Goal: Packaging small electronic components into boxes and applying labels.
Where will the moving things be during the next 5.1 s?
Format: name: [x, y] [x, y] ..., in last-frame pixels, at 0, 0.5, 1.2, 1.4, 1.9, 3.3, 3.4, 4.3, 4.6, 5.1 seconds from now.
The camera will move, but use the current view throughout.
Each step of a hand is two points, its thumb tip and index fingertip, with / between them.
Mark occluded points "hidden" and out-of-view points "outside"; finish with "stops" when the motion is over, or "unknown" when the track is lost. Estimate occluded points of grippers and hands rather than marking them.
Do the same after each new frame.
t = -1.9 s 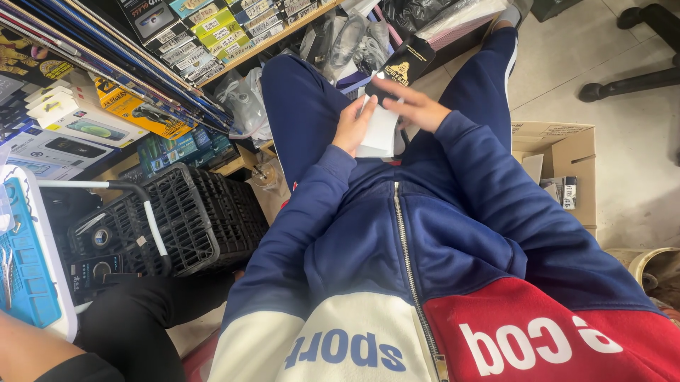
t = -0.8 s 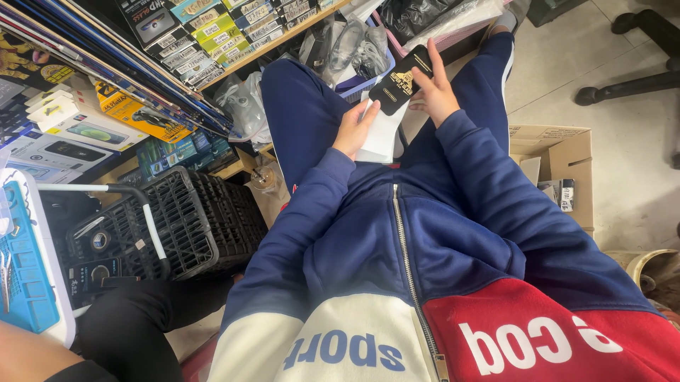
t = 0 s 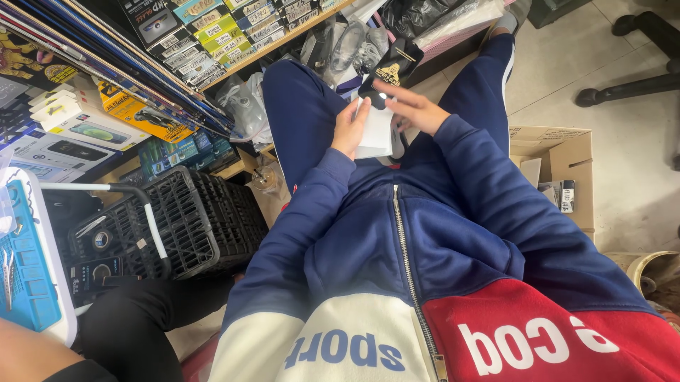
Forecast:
black screen protector with gold logo: [391, 71] [387, 71] [400, 77] [403, 74] [402, 79] [383, 67] [383, 65] [403, 82] stops
right hand: [386, 101]/[375, 83] [388, 97]/[377, 79] [399, 81]/[405, 51] [383, 108]/[367, 94] [391, 94]/[387, 68] [380, 111]/[370, 102] [382, 106]/[371, 103] [410, 71]/[414, 46] [392, 92]/[386, 68] [423, 63]/[446, 37]

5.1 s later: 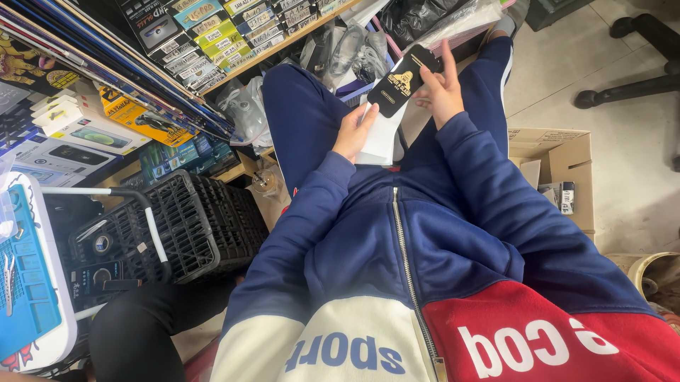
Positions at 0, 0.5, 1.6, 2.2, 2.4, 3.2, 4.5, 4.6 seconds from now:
white translucent sleeve: [380, 131] [382, 130] [385, 133] [380, 132] [409, 92] [541, 201] hidden hidden
stack of white sleeved screen protectors: [374, 146] [374, 143] [370, 133] stops
left hand: [376, 106]/[385, 106] [374, 98]/[385, 98] [382, 107]/[390, 111] [373, 102]/[382, 106] [361, 102]/[376, 106] [369, 104]/[386, 107] [375, 114]/[373, 94] [380, 111]/[374, 90]
right hand: [422, 66]/[445, 41] [408, 78]/[405, 77] [414, 78]/[424, 52] [392, 99]/[391, 96] [435, 68]/[441, 61] [555, 205]/[557, 205] [397, 90]/[398, 87] [393, 98]/[393, 89]

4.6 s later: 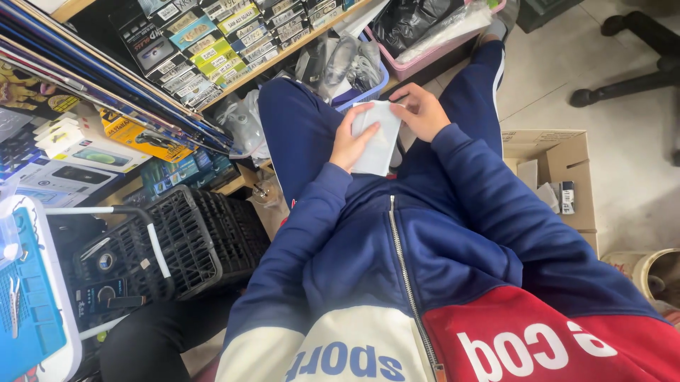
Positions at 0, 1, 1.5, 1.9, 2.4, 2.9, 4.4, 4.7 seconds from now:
stack of white sleeved screen protectors: [374, 139] [373, 155] [371, 153] [372, 156] [371, 155] [371, 156] [369, 150] [368, 150]
black screen protector with gold logo: hidden [408, 94] [425, 71] [397, 94] [393, 87] [395, 88] [384, 88] [378, 82]
white translucent sleeve: hidden [387, 129] [376, 121] [379, 134] [373, 140] [373, 140] [369, 131] [366, 132]
left hand: [380, 120]/[373, 100] [385, 118]/[385, 125] [372, 113]/[375, 118] [376, 115]/[379, 122] [370, 113]/[374, 124] [370, 115]/[374, 125] [365, 107]/[371, 112] [358, 111]/[363, 114]
right hand: [392, 107]/[391, 98] [423, 77]/[419, 85] [450, 62]/[446, 79] [416, 80]/[427, 68] [374, 112]/[362, 105] [372, 116]/[365, 95] [403, 85]/[413, 58] [375, 120]/[364, 107]

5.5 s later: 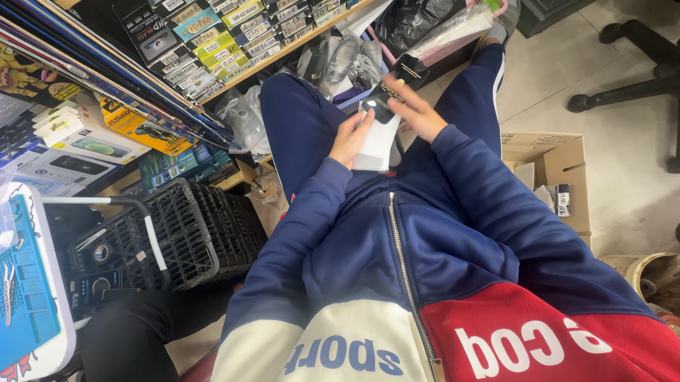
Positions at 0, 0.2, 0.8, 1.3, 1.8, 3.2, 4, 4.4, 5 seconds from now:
black screen protector with gold logo: [395, 87] [396, 86] [399, 87] [399, 91] [397, 92] [379, 82] [399, 95] [400, 92] [390, 86]
left hand: [372, 112]/[381, 117] [371, 112]/[374, 124] [373, 114]/[379, 118] [378, 111]/[385, 118] [371, 113]/[381, 118] [363, 104]/[366, 104] [373, 114]/[382, 116] [377, 113]/[384, 117] [368, 109]/[373, 108]
right hand: [390, 103]/[386, 79] [382, 115]/[367, 100] [374, 119]/[365, 103] [396, 93]/[403, 66] [403, 86]/[409, 60] [395, 93]/[386, 87] [405, 87]/[408, 63] [375, 120]/[366, 105] [378, 116]/[369, 105]

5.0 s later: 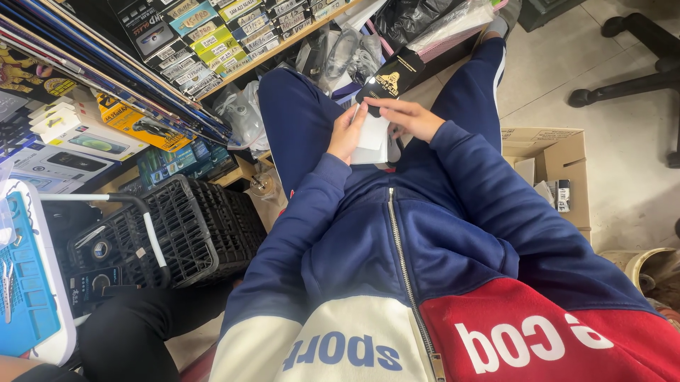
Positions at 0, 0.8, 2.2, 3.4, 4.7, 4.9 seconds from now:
stack of white sleeved screen protectors: [370, 147] [368, 147] [364, 132] [368, 138] [371, 132] [370, 132]
black screen protector with gold logo: [390, 81] [383, 77] [418, 67] hidden hidden hidden
white translucent sleeve: [371, 131] [369, 128] [378, 133] [395, 110] [539, 202] [541, 194]
left hand: [368, 105]/[373, 103] [360, 103]/[366, 112] [372, 108]/[381, 119] [361, 104]/[376, 109] [369, 109]/[383, 107] [369, 109]/[382, 107]
right hand: [378, 111]/[369, 101] [385, 105]/[371, 99] [424, 67]/[418, 69] [411, 87]/[417, 75] [552, 217]/[561, 214] [549, 191]/[559, 186]

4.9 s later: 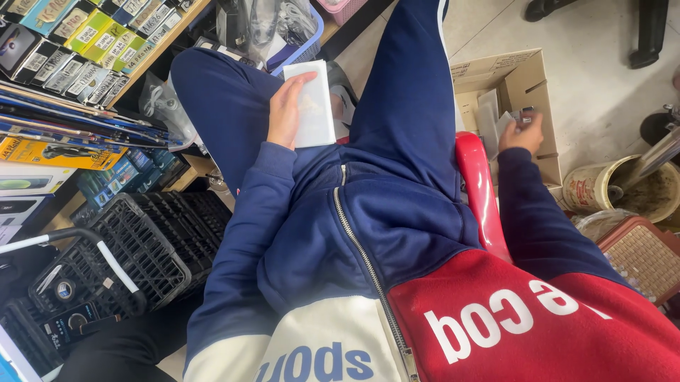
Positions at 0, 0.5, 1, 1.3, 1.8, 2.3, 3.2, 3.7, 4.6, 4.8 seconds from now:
stack of white sleeved screen protectors: [310, 104] [311, 105] [314, 108] [318, 106] [321, 113] [316, 124] [310, 125] [308, 125] [310, 121] [310, 120]
black screen protector with gold logo: hidden hidden hidden hidden hidden [336, 34] [320, 49] [317, 48] [307, 38] [305, 37]
white translucent sleeve: hidden hidden hidden [318, 92] [322, 97] [316, 91] [309, 95] [307, 93] [299, 92] [300, 91]
left hand: [301, 77]/[316, 72] [301, 91]/[308, 70] [312, 85]/[307, 65] [314, 81]/[309, 72] [321, 92]/[325, 86] [311, 86]/[316, 84] [304, 74]/[313, 79] [297, 76]/[309, 78] [286, 75]/[295, 71] [289, 71]/[295, 67]
right hand: [515, 122]/[523, 116] [366, 28]/[361, 17] [323, 65]/[320, 50] [327, 38]/[327, 39] [321, 49]/[327, 57] [334, 26]/[358, 50] [333, 31]/outside [329, 28]/outside [305, 90]/[292, 79] [307, 82]/[299, 85]

